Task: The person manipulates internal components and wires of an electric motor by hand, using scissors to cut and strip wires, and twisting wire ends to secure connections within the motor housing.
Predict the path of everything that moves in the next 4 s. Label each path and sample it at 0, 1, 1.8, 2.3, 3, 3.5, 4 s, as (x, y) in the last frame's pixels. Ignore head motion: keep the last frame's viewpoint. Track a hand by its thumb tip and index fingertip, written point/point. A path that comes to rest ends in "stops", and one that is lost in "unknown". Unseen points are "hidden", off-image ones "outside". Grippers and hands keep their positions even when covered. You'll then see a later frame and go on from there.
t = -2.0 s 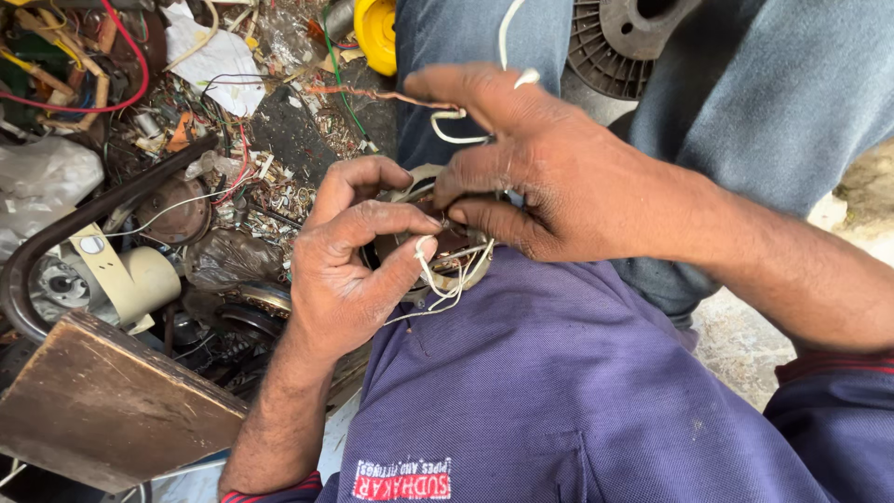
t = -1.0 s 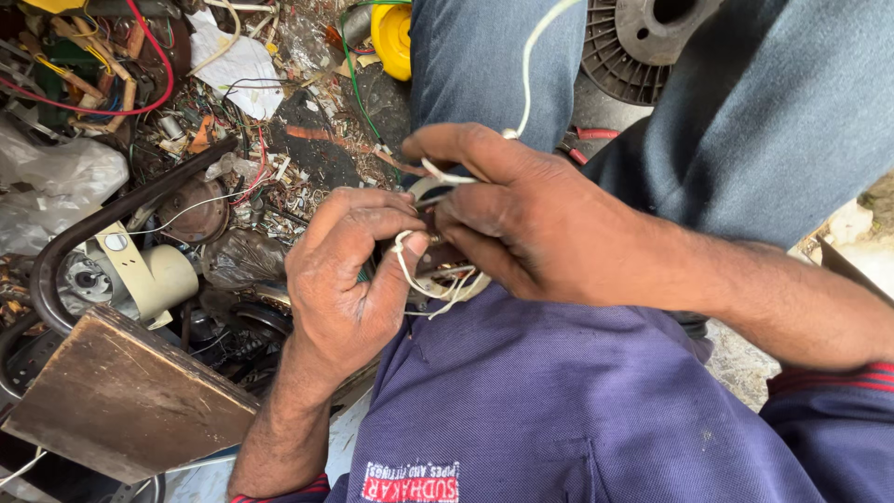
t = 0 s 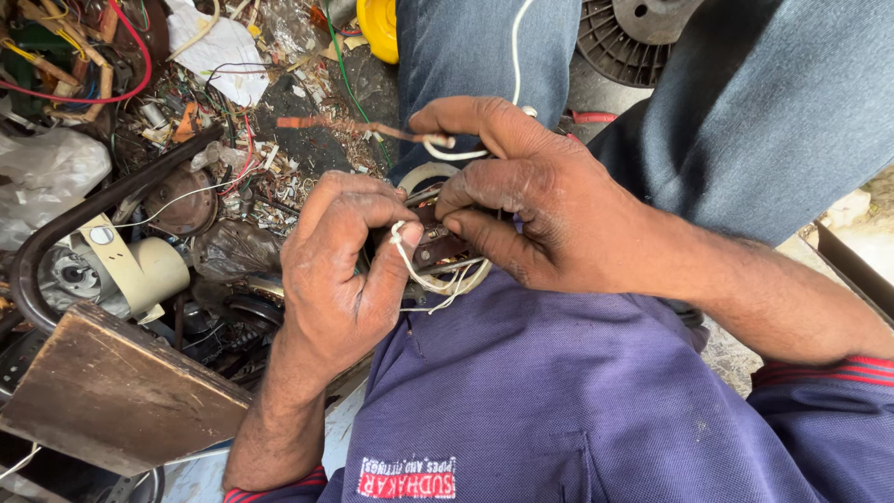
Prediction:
electric motor with white wires: (436, 235) (444, 231) (455, 230) (465, 223) (462, 214) (452, 221) (449, 220)
left hand: (412, 226)/(400, 217) (423, 231)/(410, 222) (450, 234)/(438, 222) (449, 206)/(458, 165) (445, 216)/(456, 138) (438, 232)/(412, 186) (453, 232)/(440, 183)
right hand: (457, 231)/(437, 212) (463, 229)/(463, 215) (475, 243)/(452, 216) (485, 214)/(477, 198) (497, 223)/(484, 213) (483, 221)/(470, 201) (467, 216)/(463, 201)

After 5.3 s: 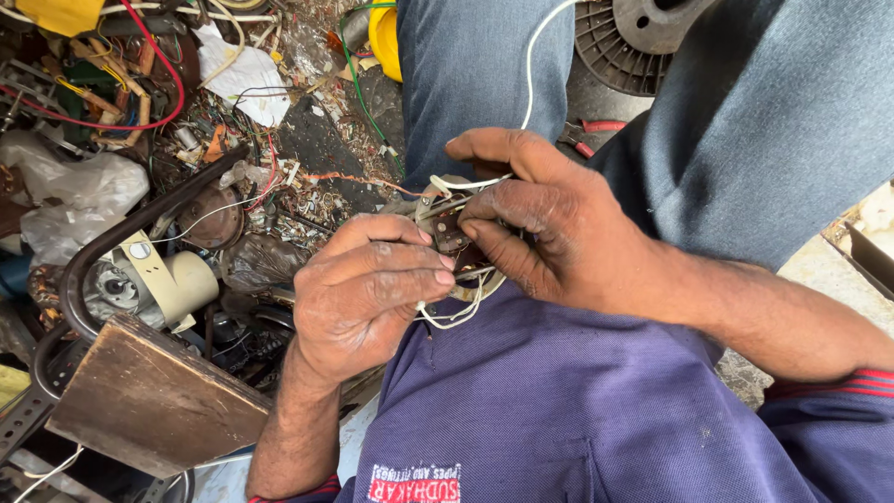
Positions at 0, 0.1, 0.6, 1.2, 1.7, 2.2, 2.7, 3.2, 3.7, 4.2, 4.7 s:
electric motor with white wires: (444, 238) (448, 238) (452, 240) (439, 240) (442, 250) (436, 247) (436, 254) (432, 265) (465, 281) (522, 283) (516, 281)
left hand: (445, 284)/(448, 276) (445, 285)/(444, 277) (449, 296)/(445, 288) (453, 292)/(451, 265) (452, 318)/(450, 296) (475, 337)/(466, 324) (367, 341)/(364, 326) (469, 322)/(399, 199) (478, 314)/(430, 212) (509, 330)/(547, 182) (508, 330)/(529, 189)
right hand: (472, 233)/(463, 210) (473, 238)/(464, 212) (485, 248)/(468, 217) (471, 243)/(471, 225) (475, 262)/(463, 232) (470, 264)/(452, 242) (501, 257)/(472, 253) (488, 270)/(451, 238) (516, 299)/(517, 286) (590, 305)/(572, 275) (576, 311)/(554, 274)

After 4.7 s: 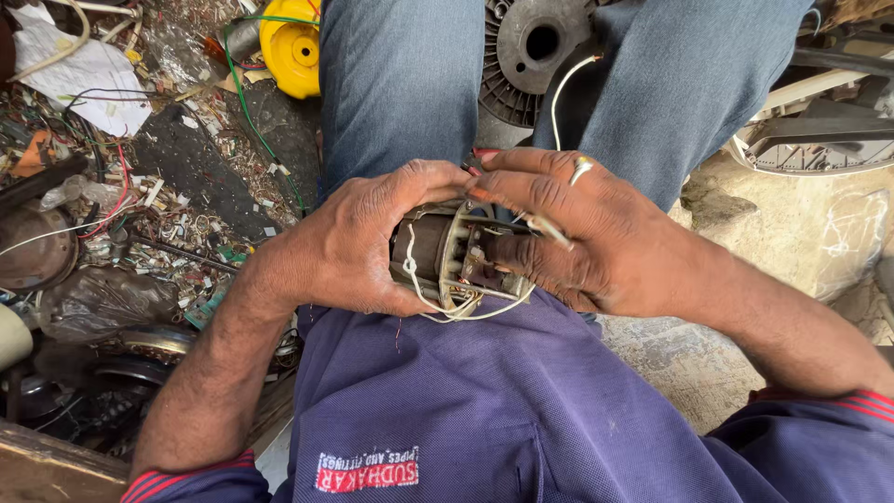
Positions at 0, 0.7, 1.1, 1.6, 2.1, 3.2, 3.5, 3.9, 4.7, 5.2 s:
electric motor with white wires: (454, 256) (406, 259) (378, 243) (370, 228) (350, 243) (366, 239) (375, 243) (373, 231) (380, 240) (389, 242)
left hand: (444, 309)/(463, 175) (402, 313)/(414, 165) (388, 305)/(345, 166) (303, 359)/(279, 259) (308, 376)/(288, 342) (346, 295)/(341, 225) (346, 265)/(345, 238) (380, 265)/(370, 243) (395, 286)/(391, 262) (387, 263)/(379, 244)
right hand: (506, 276)/(489, 241) (454, 255)/(419, 215) (443, 270)/(435, 188) (439, 215)/(434, 167) (443, 232)/(442, 166) (371, 289)/(365, 262) (407, 253)/(399, 228) (397, 274)/(398, 241) (440, 269)/(447, 263) (427, 254)/(434, 240)

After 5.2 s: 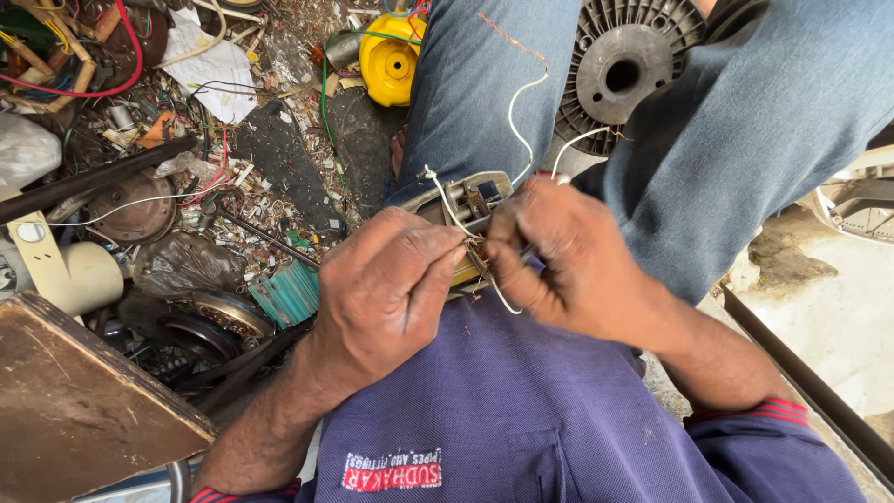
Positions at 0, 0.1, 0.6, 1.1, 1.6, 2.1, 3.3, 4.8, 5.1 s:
electric motor with white wires: (461, 231) (458, 231) (452, 230) (460, 231) (453, 234) (456, 232) (461, 240) (520, 234) (501, 237)
left hand: (456, 250)/(454, 230) (458, 256)/(455, 240) (453, 263)/(453, 248) (457, 276)/(450, 264) (459, 260)/(449, 247) (462, 258)/(455, 247) (316, 228)/(261, 155) (540, 275)/(511, 184) (548, 221)/(544, 187)
right hand: (492, 248)/(502, 235) (501, 249)/(508, 230) (489, 269)/(482, 261) (490, 273)/(486, 255) (491, 283)/(503, 272) (490, 275)/(490, 257) (562, 196)/(571, 192) (537, 228)/(562, 203) (530, 299)/(532, 279)

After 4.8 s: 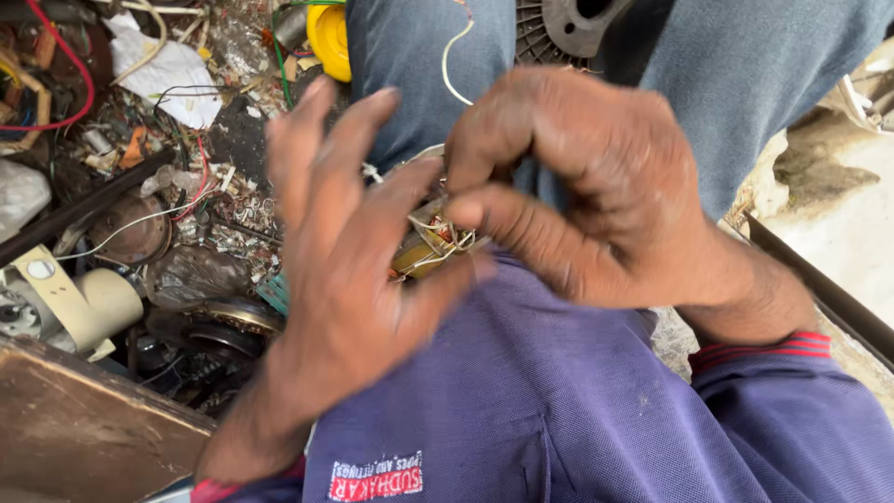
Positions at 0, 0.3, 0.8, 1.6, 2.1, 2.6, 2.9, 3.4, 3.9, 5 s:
electric motor with white wires: (430, 224) (438, 219) (435, 220) (426, 216) (403, 221) (407, 234) (433, 236) (462, 215) (463, 209) (433, 288)
left hand: (490, 255)/(431, 159) (479, 196)/(464, 157) (463, 196)/(447, 166) (406, 234)/(380, 216) (395, 302)/(374, 270) (401, 159)/(409, 167) (448, 202)/(440, 186) (446, 194)/(442, 178) (442, 177)/(430, 167) (382, 257)/(379, 242)
right hand: (449, 213)/(474, 178) (492, 277)/(490, 255) (491, 259)/(471, 230) (544, 249)/(506, 208) (479, 273)/(476, 256) (578, 301)/(523, 251) (489, 211)/(461, 157) (488, 158)/(488, 156) (502, 131)/(506, 127) (517, 228)/(516, 176)

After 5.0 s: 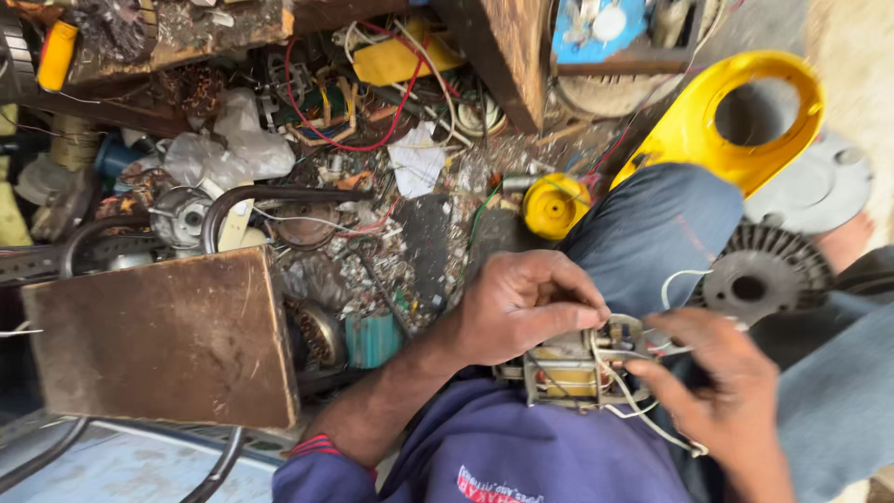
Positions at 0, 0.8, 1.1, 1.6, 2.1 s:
electric motor with white wires: (576, 363) (543, 375) (535, 367) (563, 360) (577, 401)
left hand: (584, 317)/(591, 307) (475, 256)/(474, 253) (542, 267)/(549, 271) (492, 267)/(491, 263) (454, 322)/(443, 300)
right hand: (640, 366)/(659, 333) (632, 383)/(641, 361) (610, 382)/(614, 366) (648, 392)/(657, 367) (708, 392)/(702, 369)

